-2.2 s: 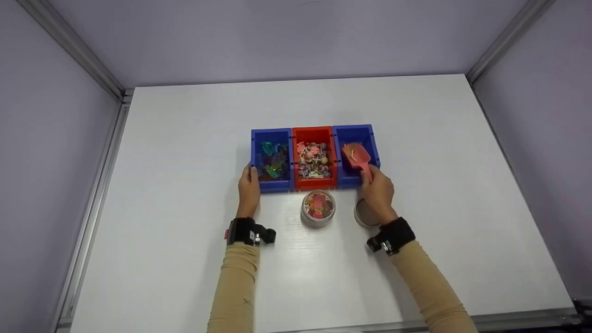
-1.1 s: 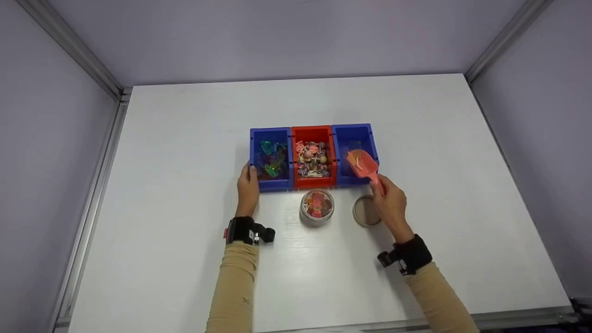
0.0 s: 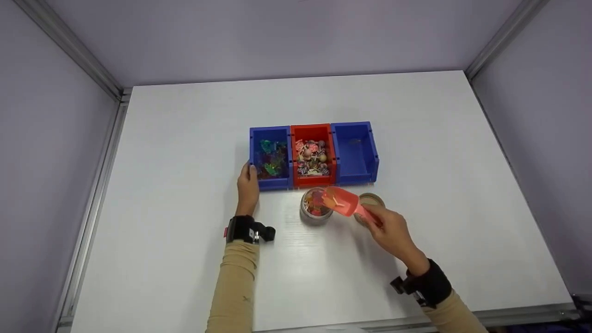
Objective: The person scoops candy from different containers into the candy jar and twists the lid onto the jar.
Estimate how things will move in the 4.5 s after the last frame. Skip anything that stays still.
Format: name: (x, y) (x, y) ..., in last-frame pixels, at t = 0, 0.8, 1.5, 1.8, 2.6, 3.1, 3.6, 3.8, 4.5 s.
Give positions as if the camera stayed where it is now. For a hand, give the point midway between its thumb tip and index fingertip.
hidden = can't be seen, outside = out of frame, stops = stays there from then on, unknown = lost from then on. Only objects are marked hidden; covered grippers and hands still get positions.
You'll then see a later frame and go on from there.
pink plastic scoop: (347, 204) (337, 204) (348, 200) (350, 195) (343, 197) (344, 201) (355, 186) (364, 172) (361, 158)
bunch of orange lollipops: (331, 198) (323, 202) (317, 203) stops
right hand: (360, 210) (351, 207) (363, 203) (365, 198) (359, 201) (359, 204) (370, 192) (375, 179) (364, 166)

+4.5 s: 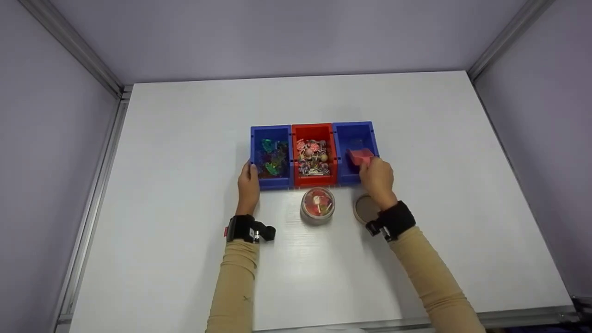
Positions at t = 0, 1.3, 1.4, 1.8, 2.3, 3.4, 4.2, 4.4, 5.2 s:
pink plastic scoop: (363, 158) (361, 149) (361, 151) (360, 152) (360, 150) (353, 153) stops
right hand: (366, 166) (363, 156) (364, 158) (364, 156) (362, 157) (357, 159) (349, 159) (350, 160) (355, 158)

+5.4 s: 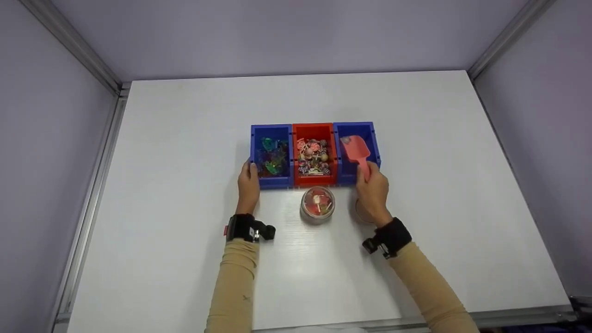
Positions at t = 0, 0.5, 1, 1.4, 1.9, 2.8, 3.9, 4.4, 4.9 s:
pink plastic scoop: (358, 153) (356, 172) (347, 202) (336, 204) (339, 207) (358, 200) (361, 166) stops
pale translucent candy: (347, 141) (338, 162) (326, 195) (317, 198) (320, 201) (320, 199) hidden hidden hidden
right hand: (360, 164) (365, 185) (359, 210) (347, 211) (347, 214) (368, 203) (366, 176) stops

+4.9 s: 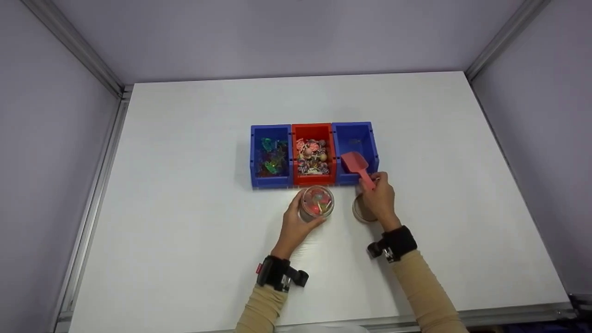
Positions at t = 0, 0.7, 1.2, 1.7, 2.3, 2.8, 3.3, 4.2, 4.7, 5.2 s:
round jar lid: (366, 208) (366, 208) (368, 206) (368, 205) (359, 208) (357, 196) (338, 190) (319, 200) stops
right hand: (366, 178) (372, 198) (365, 205) (366, 205) (356, 207) (357, 189) (342, 188) (318, 197) (314, 196) (313, 201)

